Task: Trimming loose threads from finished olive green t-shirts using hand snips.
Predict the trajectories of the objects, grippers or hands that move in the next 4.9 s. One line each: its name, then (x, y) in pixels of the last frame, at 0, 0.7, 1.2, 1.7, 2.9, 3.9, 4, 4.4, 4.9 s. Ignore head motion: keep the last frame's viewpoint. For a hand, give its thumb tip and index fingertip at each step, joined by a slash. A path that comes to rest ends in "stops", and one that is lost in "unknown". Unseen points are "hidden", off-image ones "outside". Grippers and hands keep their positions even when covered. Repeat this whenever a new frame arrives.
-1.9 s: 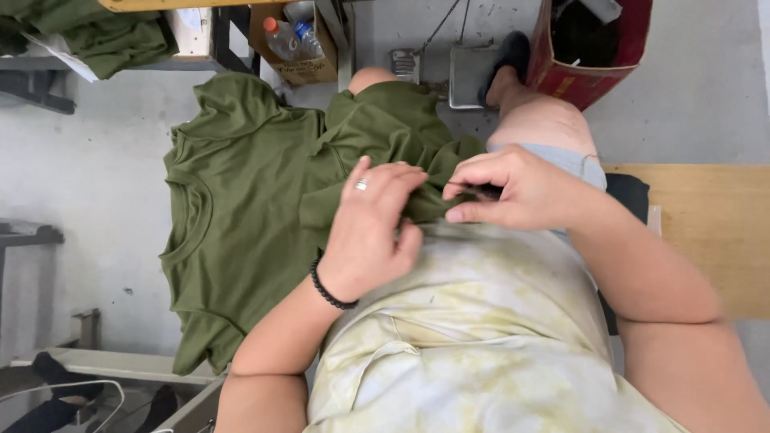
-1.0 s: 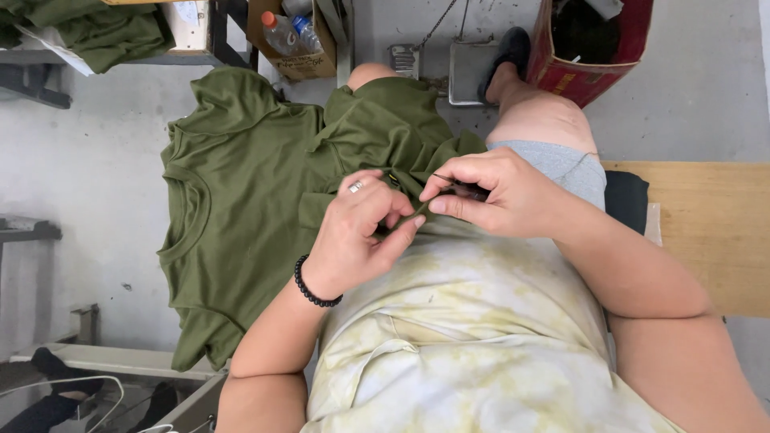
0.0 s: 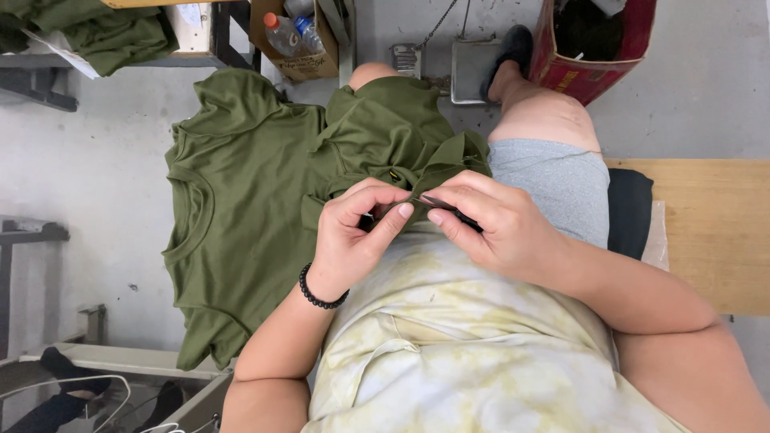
olive green t-shirt: (387, 144) (382, 145) (392, 146) (394, 147) (400, 154) (387, 146) (386, 144) (390, 145) (395, 144)
black thread snips: (448, 209) (468, 185) (459, 203) (460, 186) (534, 92) (465, 187) (458, 184) (449, 206) (449, 211)
left hand: (409, 206)/(412, 201) (419, 204)/(423, 205) (428, 208)/(418, 208) (407, 227)/(415, 235) (420, 235)/(415, 202) (417, 222)/(402, 214) (416, 227)/(412, 218) (396, 204)/(403, 197) (403, 207)/(409, 196)
right hand: (434, 207)/(425, 197) (439, 180)/(444, 210) (442, 203)/(438, 193) (436, 203)/(436, 202) (493, 125)/(495, 123) (422, 206)/(426, 206) (423, 197)/(428, 200) (440, 205)/(428, 201) (436, 212)/(422, 202)

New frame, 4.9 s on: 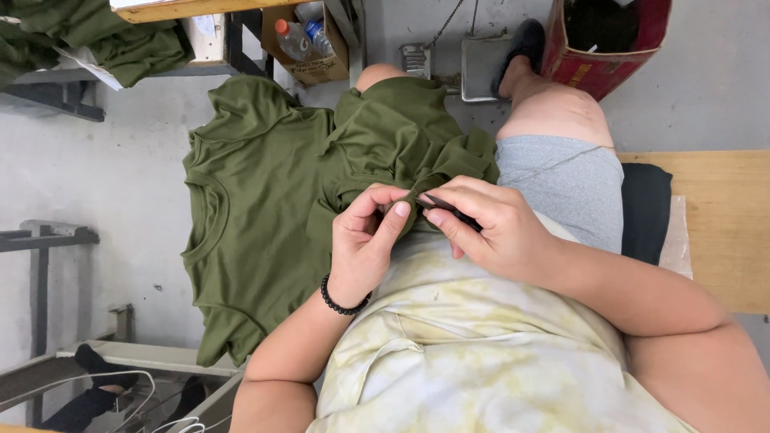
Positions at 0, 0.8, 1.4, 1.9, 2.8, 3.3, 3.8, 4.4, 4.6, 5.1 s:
olive green t-shirt: (397, 144) (397, 143) (396, 146) (401, 148) (393, 149) (382, 137) (385, 154) (384, 147) (385, 145) (390, 148)
black thread snips: (450, 209) (453, 210) (478, 181) (469, 198) (539, 69) (452, 175) (465, 174) (479, 173) (481, 173) (486, 143)
left hand: (406, 206)/(412, 195) (409, 207)/(414, 199) (420, 208)/(421, 205) (424, 217)/(431, 199) (415, 226)/(394, 194) (422, 201)/(401, 188) (426, 217)/(420, 209) (428, 208)/(417, 201) (416, 199)/(416, 197) (416, 203)/(418, 196)
right hand: (438, 210)/(423, 201) (439, 207)/(426, 205) (473, 165)/(461, 183) (447, 208)/(452, 211) (504, 104)/(500, 113) (422, 199)/(425, 192) (703, 144)/(727, 138) (433, 201)/(463, 190) (441, 191)/(467, 189) (471, 151)/(480, 134)

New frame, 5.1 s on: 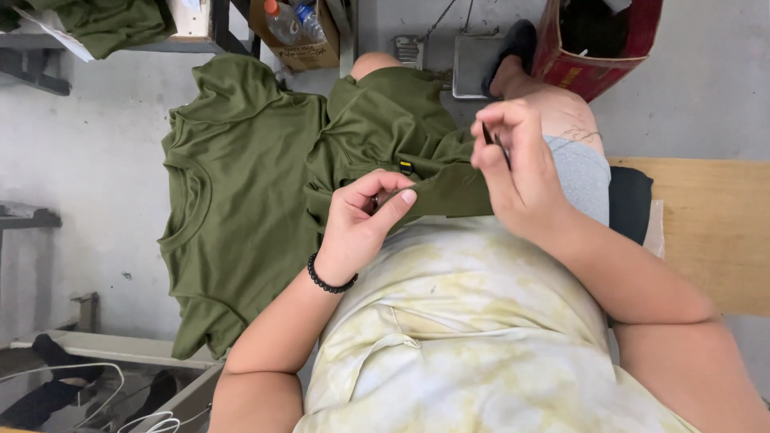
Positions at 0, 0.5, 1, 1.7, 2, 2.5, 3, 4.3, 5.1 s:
black thread snips: (492, 140) (462, 199) (463, 199) (470, 201) (467, 226) (482, 219) (484, 208) (585, 45) hidden
left hand: (416, 197)/(419, 190) (413, 185)/(419, 175) (420, 189)/(422, 178) (421, 194)/(424, 188) (432, 195)/(432, 191) (433, 192)/(434, 194) (436, 199)/(432, 200) (421, 199)/(429, 172) (393, 204)/(403, 183)
right hand: (476, 146)/(486, 129) (444, 192)/(434, 187) (444, 195)/(434, 190) (450, 193)/(442, 199) (448, 184)/(448, 211) (460, 159)/(457, 185) (450, 198)/(450, 180) (540, 76)/(539, 75) (616, 19)/(661, 31)

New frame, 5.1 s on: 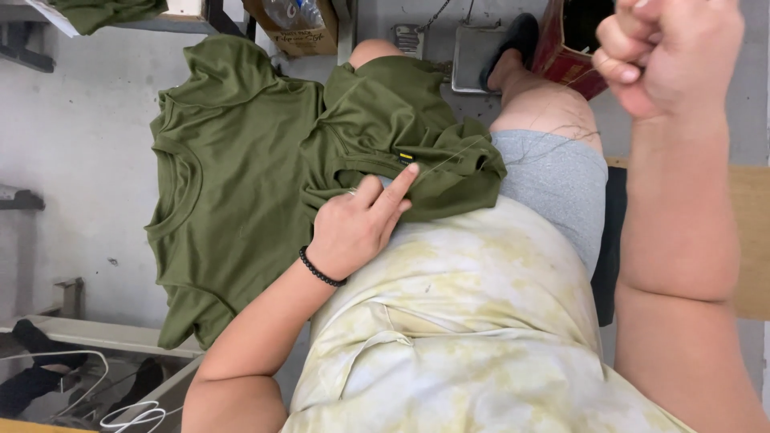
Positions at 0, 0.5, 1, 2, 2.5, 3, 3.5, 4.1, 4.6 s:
black thread snips: hidden hidden hidden (460, 103) (470, 96) (500, 80) (421, 168) (415, 182) (416, 182)
left hand: (393, 197)/(404, 175) (395, 202)/(401, 173) (371, 184)/(367, 179) (326, 152)/(330, 136) (344, 157)/(358, 158) (361, 171)/(358, 170) (377, 170)/(378, 161) (390, 180)/(393, 169) (393, 181)/(396, 171)
right hand: (630, 15)/(676, 29) outside/(710, 9) outside (438, 114)/(453, 123) (478, 71)/(471, 78) (461, 86)/(462, 87) (424, 166)/(403, 166) (425, 187)/(401, 175) (427, 185)/(403, 171)

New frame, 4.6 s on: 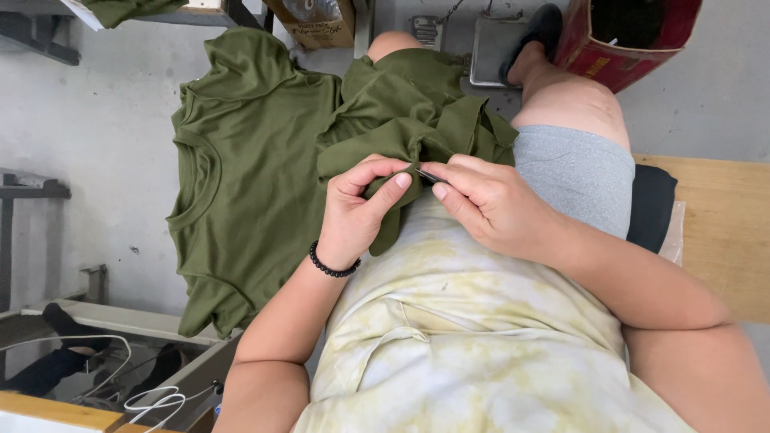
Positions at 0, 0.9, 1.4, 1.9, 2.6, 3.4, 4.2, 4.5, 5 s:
black thread snips: (431, 178) (458, 180) (460, 180) (457, 180) (459, 178) (465, 181) (464, 182) (464, 182) (510, 158)
left hand: (408, 177)/(411, 167) (414, 185)/(415, 177) (417, 183)/(420, 174) (414, 181)/(415, 171) (417, 179)/(421, 172) (421, 184)/(424, 180) (418, 182)/(424, 181) (423, 185)/(427, 182) (395, 175)/(401, 170)
right hand: (442, 182)/(418, 167) (443, 184)/(432, 185) (443, 183)/(430, 185) (445, 182)/(425, 181) (444, 180)/(429, 182) (447, 188)/(439, 189) (446, 187)/(435, 187) (446, 187)/(436, 188) (477, 161)/(458, 156)

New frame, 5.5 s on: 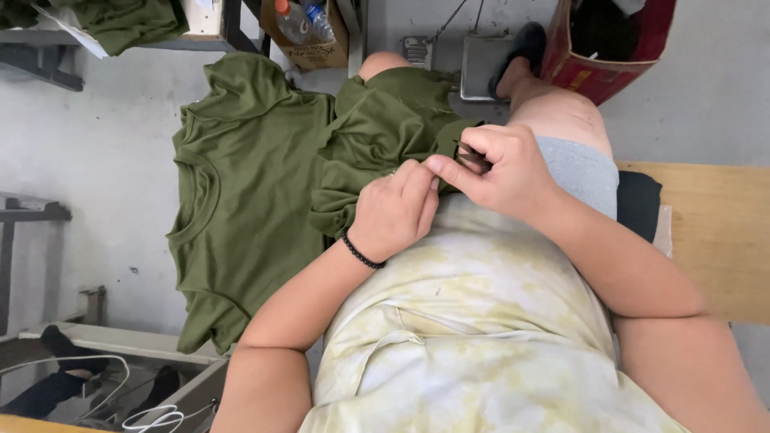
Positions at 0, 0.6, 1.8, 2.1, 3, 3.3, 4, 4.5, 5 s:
black thread snips: (474, 158) hidden (453, 187) (446, 194) (467, 165) (449, 195) (451, 193) (455, 194) (443, 181)
left hand: (429, 183)/(430, 178) (372, 189)/(370, 176) (403, 179)/(408, 173) (405, 183)/(406, 175) (412, 188)/(414, 178) (408, 185)/(407, 174) (417, 191)/(413, 178) (417, 190)/(416, 183) (419, 190)/(420, 184)
right hand: (431, 157)/(478, 171) (556, 40)/(577, 80) (433, 181)/(420, 167) (431, 191)/(419, 173) (446, 169)/(442, 143) (434, 192)/(421, 177) (438, 187)/(425, 178) (439, 185)/(430, 183) (439, 186)/(439, 204)

